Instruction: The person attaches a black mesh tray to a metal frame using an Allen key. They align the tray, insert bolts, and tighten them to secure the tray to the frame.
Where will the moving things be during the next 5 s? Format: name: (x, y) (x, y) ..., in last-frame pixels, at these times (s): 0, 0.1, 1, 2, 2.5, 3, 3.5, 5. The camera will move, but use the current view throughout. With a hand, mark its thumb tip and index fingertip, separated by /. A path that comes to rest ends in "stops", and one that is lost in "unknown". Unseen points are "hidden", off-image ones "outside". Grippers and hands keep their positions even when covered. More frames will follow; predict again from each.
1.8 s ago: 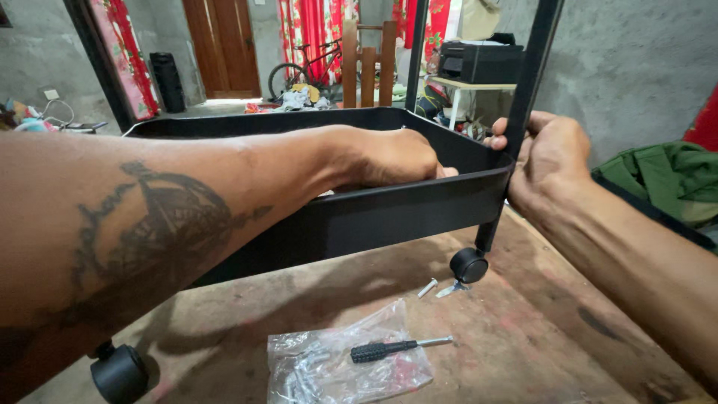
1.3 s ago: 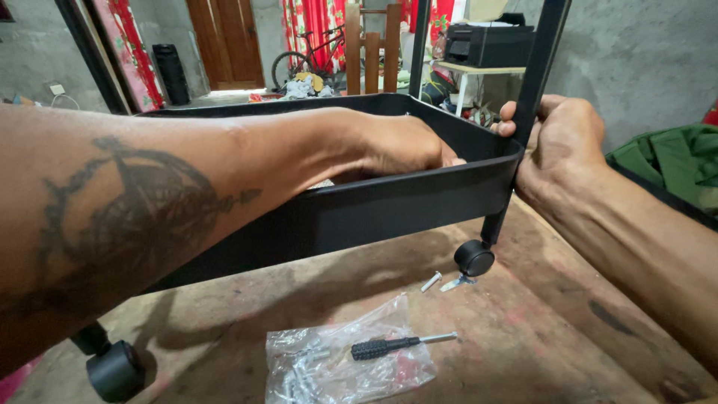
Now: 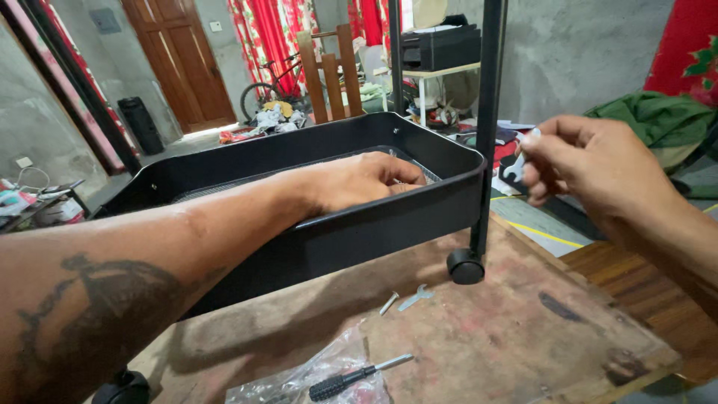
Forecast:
small silver wrench: (521, 157) (517, 158) (535, 139) (518, 164) (521, 150) (522, 161) (523, 159) (534, 181)
left hand: (426, 199)/(421, 211) (430, 202)/(430, 209) (443, 201)/(452, 213) (442, 194)/(445, 205) (441, 190)/(446, 204) (438, 192)/(437, 205) (443, 193)/(445, 205) (450, 191)/(450, 202)
right hand: (528, 140)/(524, 157) (524, 134)/(522, 153) (553, 116)/(542, 122) (531, 155)/(530, 159) (532, 129)/(520, 148) (515, 130)/(507, 152) (521, 122)/(511, 146) (509, 163)/(501, 172)

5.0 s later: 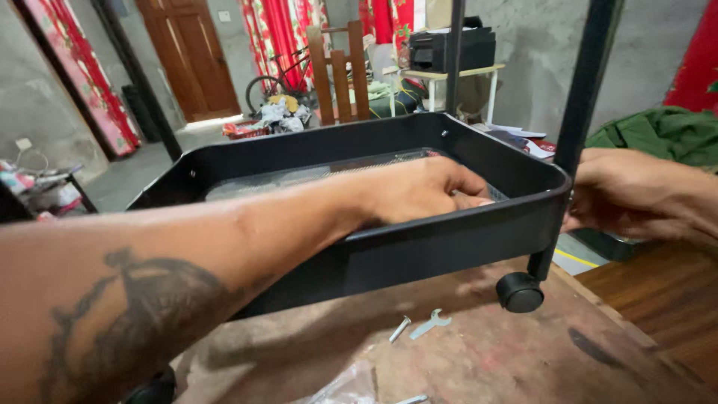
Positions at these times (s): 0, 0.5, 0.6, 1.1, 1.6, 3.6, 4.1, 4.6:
black wheeled cart frame with mesh tray: (365, 245) (365, 245) (365, 245) (365, 245) (365, 245) hidden (328, 240) (333, 238)
small silver wrench: (571, 200) (569, 206) (569, 207) (567, 214) (545, 207) hidden hidden hidden
left hand: (489, 209)/(484, 219) (496, 209)/(489, 219) (493, 212)/(480, 223) (477, 200)/(487, 217) (459, 184)/(444, 187) (419, 213)/(406, 221) (431, 228)/(429, 241) (441, 210)/(436, 234)
right hand: (544, 179)/(533, 188) (554, 204)/(547, 228) (565, 208)/(557, 230) (574, 208)/(548, 216) (553, 204)/(536, 208) unknown

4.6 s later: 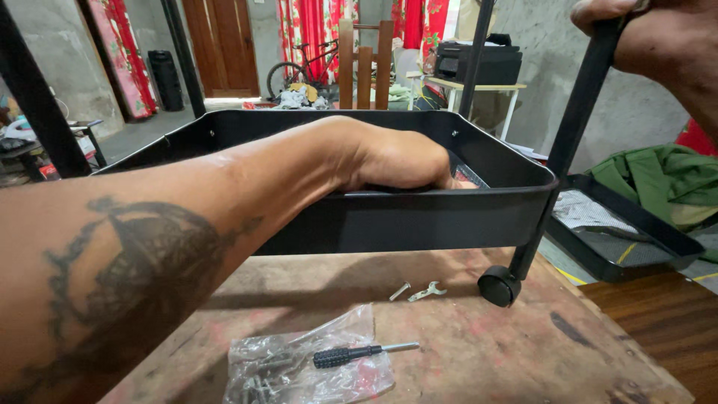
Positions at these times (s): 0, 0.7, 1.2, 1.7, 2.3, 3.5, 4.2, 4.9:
black wheeled cart frame with mesh tray: (346, 205) (350, 213) (350, 213) (350, 213) (350, 213) (344, 215) (336, 223) (336, 218)
red-handled screwdriver: hidden hidden hidden hidden hidden (456, 192) (445, 193) (432, 194)
left hand: (448, 190)/(440, 214) (431, 201)/(435, 216) (438, 200)/(432, 210) (440, 196)/(428, 206) (442, 197)/(436, 210) (467, 199)/(456, 201) (443, 208)/(446, 229) (468, 199)/(430, 207)
right hand: outside/(631, 1) (620, 209)/(631, 233) (566, 199)/(585, 222) (558, 200)/(558, 199) (572, 182)/(557, 128) (562, 187)/(534, 152) (562, 190)/(533, 146) (558, 187)/(529, 144)

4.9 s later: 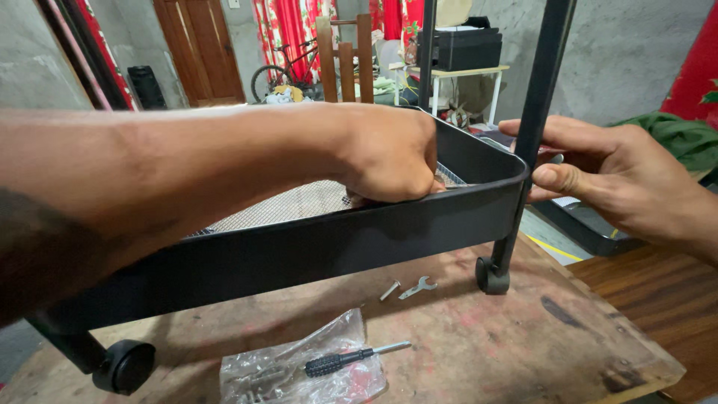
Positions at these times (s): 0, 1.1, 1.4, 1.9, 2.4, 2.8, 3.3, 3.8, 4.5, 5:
red-handled screwdriver: (409, 193) (400, 186) (397, 185) (409, 181) (421, 176) (404, 183) (386, 191) (404, 179) (437, 170) (413, 174)
small silver wrench: (552, 158) (543, 153) (542, 147) (544, 144) (539, 141) (544, 145) (544, 146) (535, 139) stops
left hand: (445, 194)/(410, 206) (431, 201)/(430, 215) (426, 176)/(410, 194) (442, 166)/(418, 191) (439, 177)/(455, 197) (430, 199)/(431, 212) (431, 175)/(405, 182) (437, 165)/(435, 184) (450, 176)/(404, 183) (435, 182)/(449, 196)
right hand: (536, 174)/(505, 133) (526, 167)/(497, 130) (525, 165)/(495, 127) (527, 161)/(500, 128) (530, 159)/(501, 134) (523, 164)/(496, 135) (526, 163)/(493, 135) (515, 154)/(493, 131) (514, 162)/(485, 130) (519, 157)/(490, 131)

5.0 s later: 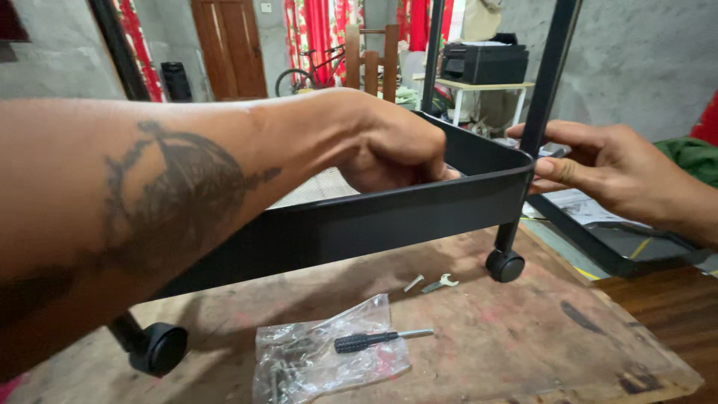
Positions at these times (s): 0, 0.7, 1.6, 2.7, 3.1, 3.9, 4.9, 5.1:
black wheeled cart frame with mesh tray: (346, 210) (335, 210) (327, 225) (325, 216) (332, 216) (312, 220) (281, 207) (281, 207)
red-handled screwdriver: (432, 174) (426, 181) (448, 183) hidden hidden hidden (377, 138) (373, 139)
small silver wrench: (553, 149) (542, 150) (541, 154) (527, 157) (531, 154) hidden (509, 237) (509, 239)
left hand: (453, 183)/(466, 197) (481, 175)/(450, 192) (464, 200)/(426, 197) (453, 185)/(431, 215) (433, 217)/(407, 214) (438, 181)/(408, 190) (399, 135)/(359, 157) (398, 130)/(357, 155)
right hand: (536, 163)/(509, 137) (526, 166)/(498, 142) (519, 167)/(491, 139) (512, 172)/(485, 143) (513, 170)/(486, 140) (508, 165)/(499, 148) (511, 207)/(486, 218) (509, 206)/(486, 216)

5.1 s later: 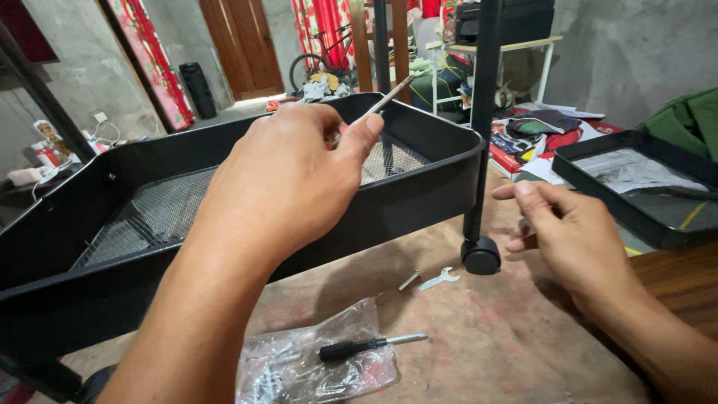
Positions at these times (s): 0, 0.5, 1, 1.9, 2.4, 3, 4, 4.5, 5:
red-handled screwdriver: (350, 127) (363, 172) (341, 166) (336, 128) (331, 131) (331, 132) (334, 130) (330, 129) (329, 127)
small silver wrench: (524, 224) (503, 208) (467, 160) (418, 94) (420, 92) hidden hidden hidden hidden
left hand: (374, 115)/(338, 145) (399, 208)/(348, 185) (376, 177)/(346, 179) (337, 129)/(342, 138) (337, 131)/(317, 151) (337, 131)/(323, 150) (336, 130)/(332, 141) (334, 125)/(319, 147) (336, 125)/(318, 146)
right hand: (522, 188)/(497, 199) (516, 191)/(494, 200) (511, 171)/(500, 169) (422, 78)/(419, 93) (423, 79)/(422, 91) (408, 83)/(413, 92) (392, 89)/(399, 97) (397, 87)/(391, 78) (393, 89)/(391, 79)

